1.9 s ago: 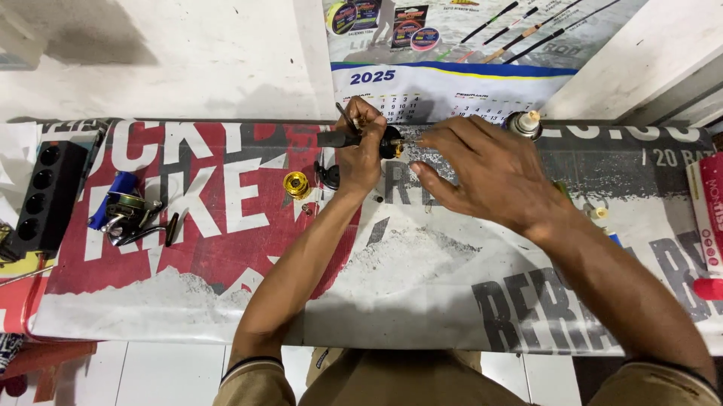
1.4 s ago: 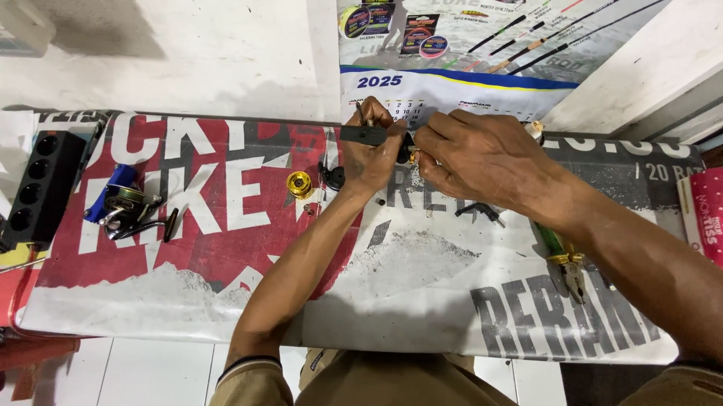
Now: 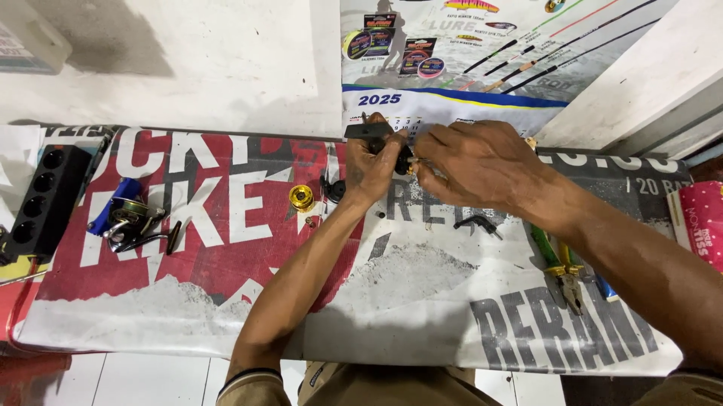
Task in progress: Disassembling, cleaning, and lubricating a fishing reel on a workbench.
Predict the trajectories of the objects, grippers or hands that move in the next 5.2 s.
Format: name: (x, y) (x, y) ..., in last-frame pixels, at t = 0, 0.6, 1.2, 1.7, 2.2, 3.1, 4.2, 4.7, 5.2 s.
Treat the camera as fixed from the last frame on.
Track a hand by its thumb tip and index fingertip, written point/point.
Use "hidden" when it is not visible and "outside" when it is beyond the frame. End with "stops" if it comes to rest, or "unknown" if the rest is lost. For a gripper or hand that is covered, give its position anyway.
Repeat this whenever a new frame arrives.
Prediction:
black fishing reel body: (394, 153) (395, 153) (394, 154) (396, 155) (396, 154) (396, 155) (383, 170) stops
left hand: (404, 130)/(396, 146) (402, 126)/(396, 149) (405, 128)/(396, 144) (407, 128)/(397, 145) (404, 127)/(396, 142) (406, 128)/(398, 145) (400, 150)/(397, 154) (391, 145)/(387, 161) (399, 148)/(393, 153)
right hand: (416, 166)/(430, 159) (414, 163)/(429, 159) (413, 159)/(432, 163) (414, 165)/(436, 162) (418, 160)/(432, 162) (415, 168)/(425, 156) (401, 184)/(392, 181) (404, 178)/(383, 178) (407, 175)/(387, 180)

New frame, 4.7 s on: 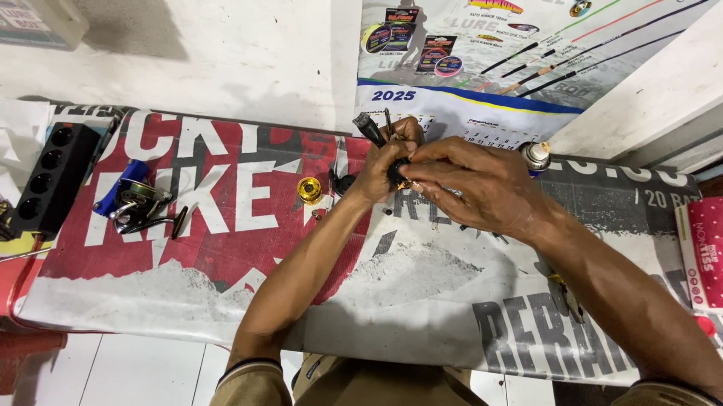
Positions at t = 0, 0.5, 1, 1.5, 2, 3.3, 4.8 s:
black fishing reel body: (395, 168) (393, 168) (394, 170) (399, 169) (401, 163) (398, 148) (427, 150)
left hand: (404, 144)/(399, 159) (412, 148)/(406, 152) (411, 153)/(407, 155) (408, 146)/(408, 152) (410, 145)/(411, 149) (397, 126)/(390, 136) (421, 145)/(416, 149)
right hand: (420, 177)/(398, 176) (422, 175)/(402, 178) (415, 182)/(402, 172) (416, 185)/(408, 175) (418, 173)/(405, 149) (421, 167)/(429, 141) (439, 156)/(435, 140)

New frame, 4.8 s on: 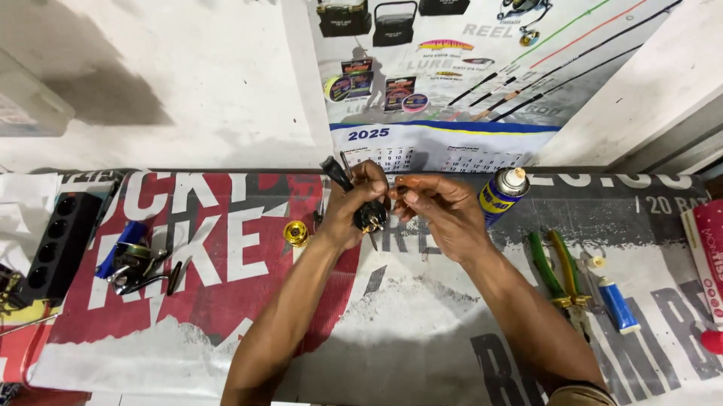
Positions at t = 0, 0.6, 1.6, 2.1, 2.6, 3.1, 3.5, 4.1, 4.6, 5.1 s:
black fishing reel body: (367, 212) (367, 205) (404, 222) (396, 236) stops
small dark reel bearing: (399, 193) (412, 186) (504, 173) (490, 170) (472, 170) (444, 174) (440, 166) (434, 168) hidden hidden
crumpled stained tissue: hidden (380, 180) hidden hidden hidden (396, 230) (421, 176) (419, 181) (411, 197) (407, 256)
left hand: (386, 188)/(385, 191) (367, 182)/(406, 148) (419, 236)/(410, 230) (408, 247)/(387, 225) (379, 256)/(379, 246) (391, 234)/(408, 216) (425, 176)/(429, 160) (429, 175)/(430, 183) (408, 192)/(418, 185) (416, 264)/(418, 246)
right hand: (409, 196)/(404, 179) (418, 189)/(418, 176) (508, 181)/(513, 168) (498, 178)/(499, 163) (477, 179)/(480, 166) (453, 180)/(446, 167) (451, 173)/(439, 160) (443, 172)/(437, 164) (425, 196)/(426, 188) (418, 252)/(412, 241)

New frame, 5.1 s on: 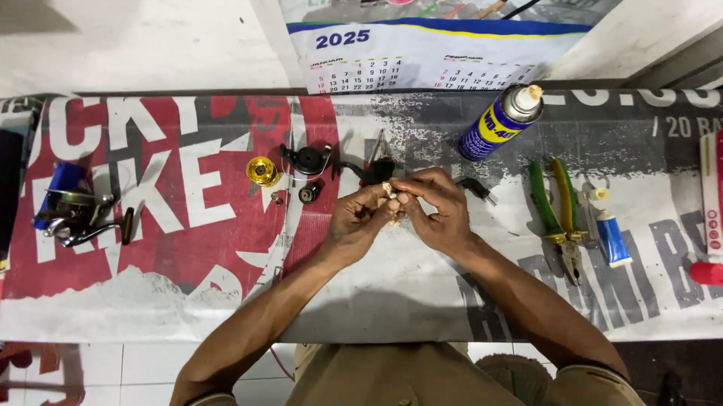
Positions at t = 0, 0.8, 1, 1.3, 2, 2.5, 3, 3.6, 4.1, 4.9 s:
small dark reel bearing: hidden hidden (383, 182) (389, 192) (403, 215) (408, 235) hidden hidden hidden hidden
crumpled stained tissue: (391, 197) (395, 194) (398, 195) (404, 193) (409, 190) (423, 172) (434, 168) (376, 197) (378, 195) (391, 201)
left hand: (401, 206)/(404, 185) (382, 185)/(387, 168) (382, 188)/(382, 169) (396, 198)/(392, 180) (393, 196)/(395, 180) (413, 237)/(417, 219) (408, 221)/(411, 213) (339, 173)/(345, 171) (341, 175)/(346, 172) (378, 191)/(382, 190)
right hand: (403, 192)/(397, 181) (403, 200)/(399, 176) (404, 196)/(400, 177) (404, 195)/(405, 183) (402, 194)/(408, 182) (425, 167)/(427, 155) (440, 161)/(439, 150) (381, 205)/(374, 199) (387, 212)/(382, 209) (395, 202)/(392, 186)

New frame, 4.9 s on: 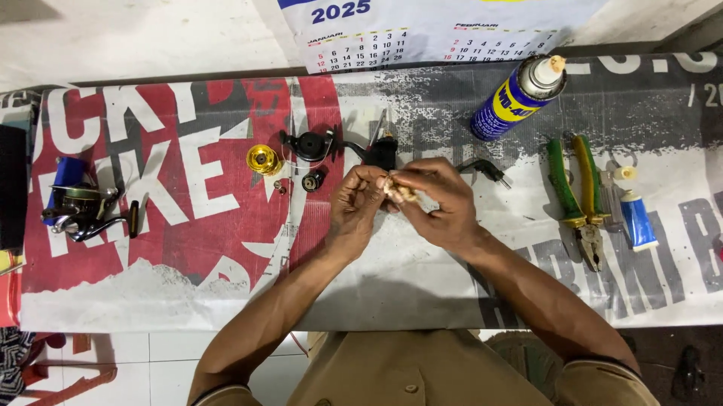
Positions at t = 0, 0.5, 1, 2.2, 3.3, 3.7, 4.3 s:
crumpled stained tissue: (396, 191) (407, 194) (413, 187) (411, 190) (407, 176) (407, 177) (411, 182)
left hand: (383, 180)/(387, 178) (388, 184)/(392, 181) (383, 182)/(387, 178) (404, 195)/(398, 176) (393, 188)/(393, 172) (398, 193)/(396, 174) (400, 202)/(396, 186)
right hand: (402, 191)/(398, 175) (402, 194)/(404, 181) (413, 185)/(413, 176) (407, 188)/(406, 179) (411, 191)/(408, 181) (408, 190)/(408, 182) (408, 196)/(412, 187)

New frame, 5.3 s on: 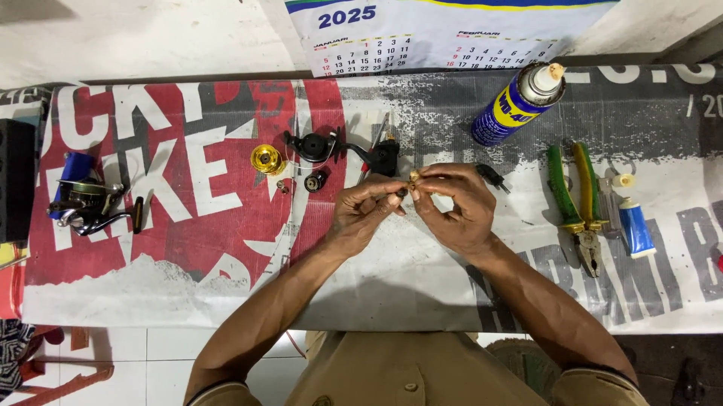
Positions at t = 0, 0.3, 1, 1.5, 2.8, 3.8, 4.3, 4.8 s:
blue and yellow WD-40 spray can: (516, 105) (516, 105) (516, 105) (516, 105) (516, 105) (419, 192) (404, 191) (403, 190)
small dark reel bearing: (401, 193) (399, 192) (377, 176) (383, 189) (389, 182) (377, 170) stops
left hand: (398, 197)/(403, 181) (396, 196)/(399, 179) (376, 180)/(381, 168) (384, 191)/(394, 181) (384, 192)/(387, 178) (373, 174)/(372, 159) (377, 176)/(371, 164) (381, 176)/(375, 160)
right hand: (416, 187)/(420, 181) (410, 194)/(409, 187) (408, 200)/(417, 181) (377, 213)/(373, 204) (622, 190)/(594, 124) (409, 207)/(409, 168) (393, 208)/(387, 169) (393, 210)/(387, 169)

